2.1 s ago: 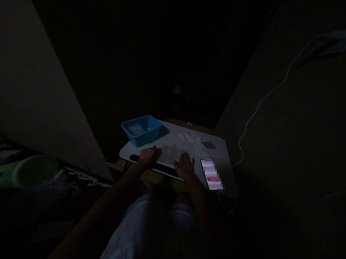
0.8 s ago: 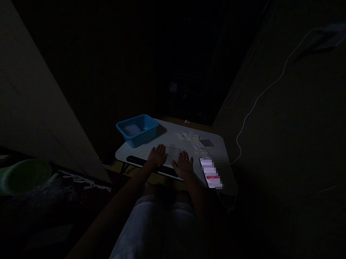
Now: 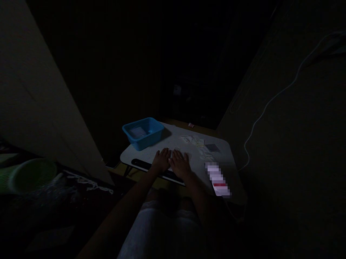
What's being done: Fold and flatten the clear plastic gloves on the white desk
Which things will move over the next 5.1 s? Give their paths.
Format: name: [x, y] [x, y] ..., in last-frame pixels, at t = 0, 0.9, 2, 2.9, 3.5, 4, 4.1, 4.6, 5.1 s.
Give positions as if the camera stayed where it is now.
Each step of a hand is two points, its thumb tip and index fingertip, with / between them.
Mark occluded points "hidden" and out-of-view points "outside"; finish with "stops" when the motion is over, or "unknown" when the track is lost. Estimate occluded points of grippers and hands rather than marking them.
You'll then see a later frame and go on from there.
left hand: [170, 159]/[171, 151] [172, 158]/[171, 151] [180, 162]/[181, 155] [170, 157]/[169, 150] unknown
right hand: [170, 159]/[172, 152] [182, 159]/[185, 153] [183, 159]/[185, 153] [187, 157]/[192, 151] unknown

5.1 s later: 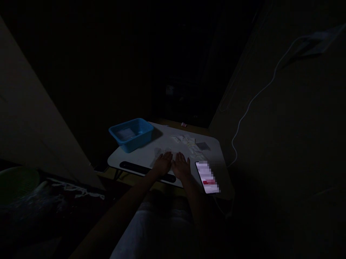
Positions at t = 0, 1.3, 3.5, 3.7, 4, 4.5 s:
clear plastic glove: [167, 157] [167, 157] [168, 157] [168, 157] [169, 161] [169, 167]
left hand: [171, 162]/[173, 156] [160, 158]/[160, 151] unknown
right hand: [173, 161]/[176, 154] [167, 161]/[170, 154] [176, 161]/[179, 154] [178, 164]/[179, 156] [175, 167]/[172, 163] [178, 157]/[178, 158]

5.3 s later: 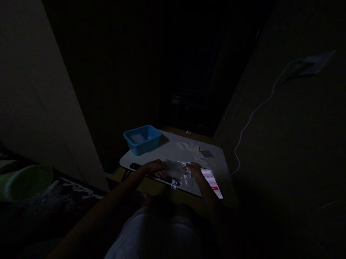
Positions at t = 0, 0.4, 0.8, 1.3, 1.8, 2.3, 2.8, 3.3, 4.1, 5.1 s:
clear plastic glove: [179, 173] [179, 173] [180, 173] [177, 171] [177, 171] [175, 168] [173, 169] [173, 168] [175, 165] [176, 165]
left hand: [171, 169]/[167, 172] [170, 159]/[172, 157] [173, 166]/[173, 167] [171, 165]/[172, 165] [173, 167]/[172, 168] [175, 163]/[170, 164] [171, 161]/[169, 163] [170, 162]/[168, 163] [167, 165]/[168, 163] [168, 160]/[171, 157]
right hand: [185, 164]/[185, 166] [185, 163]/[184, 165] [187, 160]/[186, 163] [185, 160]/[184, 162] [186, 158]/[184, 157] [188, 163]/[185, 166] [181, 170]/[181, 169] [184, 168]/[184, 168] [185, 169]/[185, 166] [186, 165]/[187, 157]

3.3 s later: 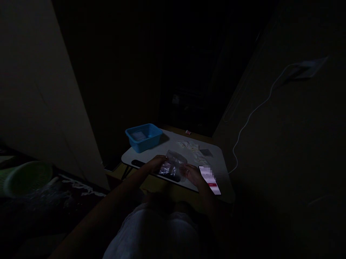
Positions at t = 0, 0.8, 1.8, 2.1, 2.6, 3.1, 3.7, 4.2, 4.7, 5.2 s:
right hand: [184, 165]/[184, 165] [185, 167]/[184, 164] [185, 163]/[186, 156] unknown

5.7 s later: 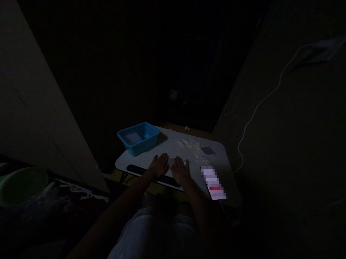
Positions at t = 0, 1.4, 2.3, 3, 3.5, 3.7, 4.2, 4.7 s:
right hand: [171, 165]/[174, 158] [170, 166]/[173, 159] [184, 166]/[191, 161] [184, 167]/[187, 158] [170, 166]/[172, 159] [178, 166]/[180, 159] [185, 167]/[188, 159] [178, 165]/[177, 158]

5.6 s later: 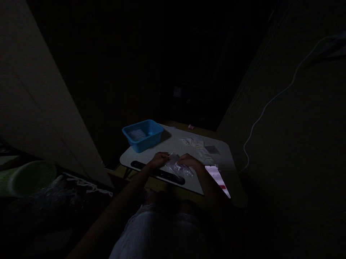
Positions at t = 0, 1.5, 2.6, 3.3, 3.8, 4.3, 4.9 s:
left hand: [171, 158]/[171, 161] [170, 155]/[168, 161] [176, 159]/[174, 161] [174, 159]/[175, 159] [174, 158]/[177, 158] [170, 150]/[170, 148] [179, 164]/[179, 156]
right hand: [178, 163]/[180, 165] [178, 163]/[178, 164] [184, 159]/[183, 160] unknown

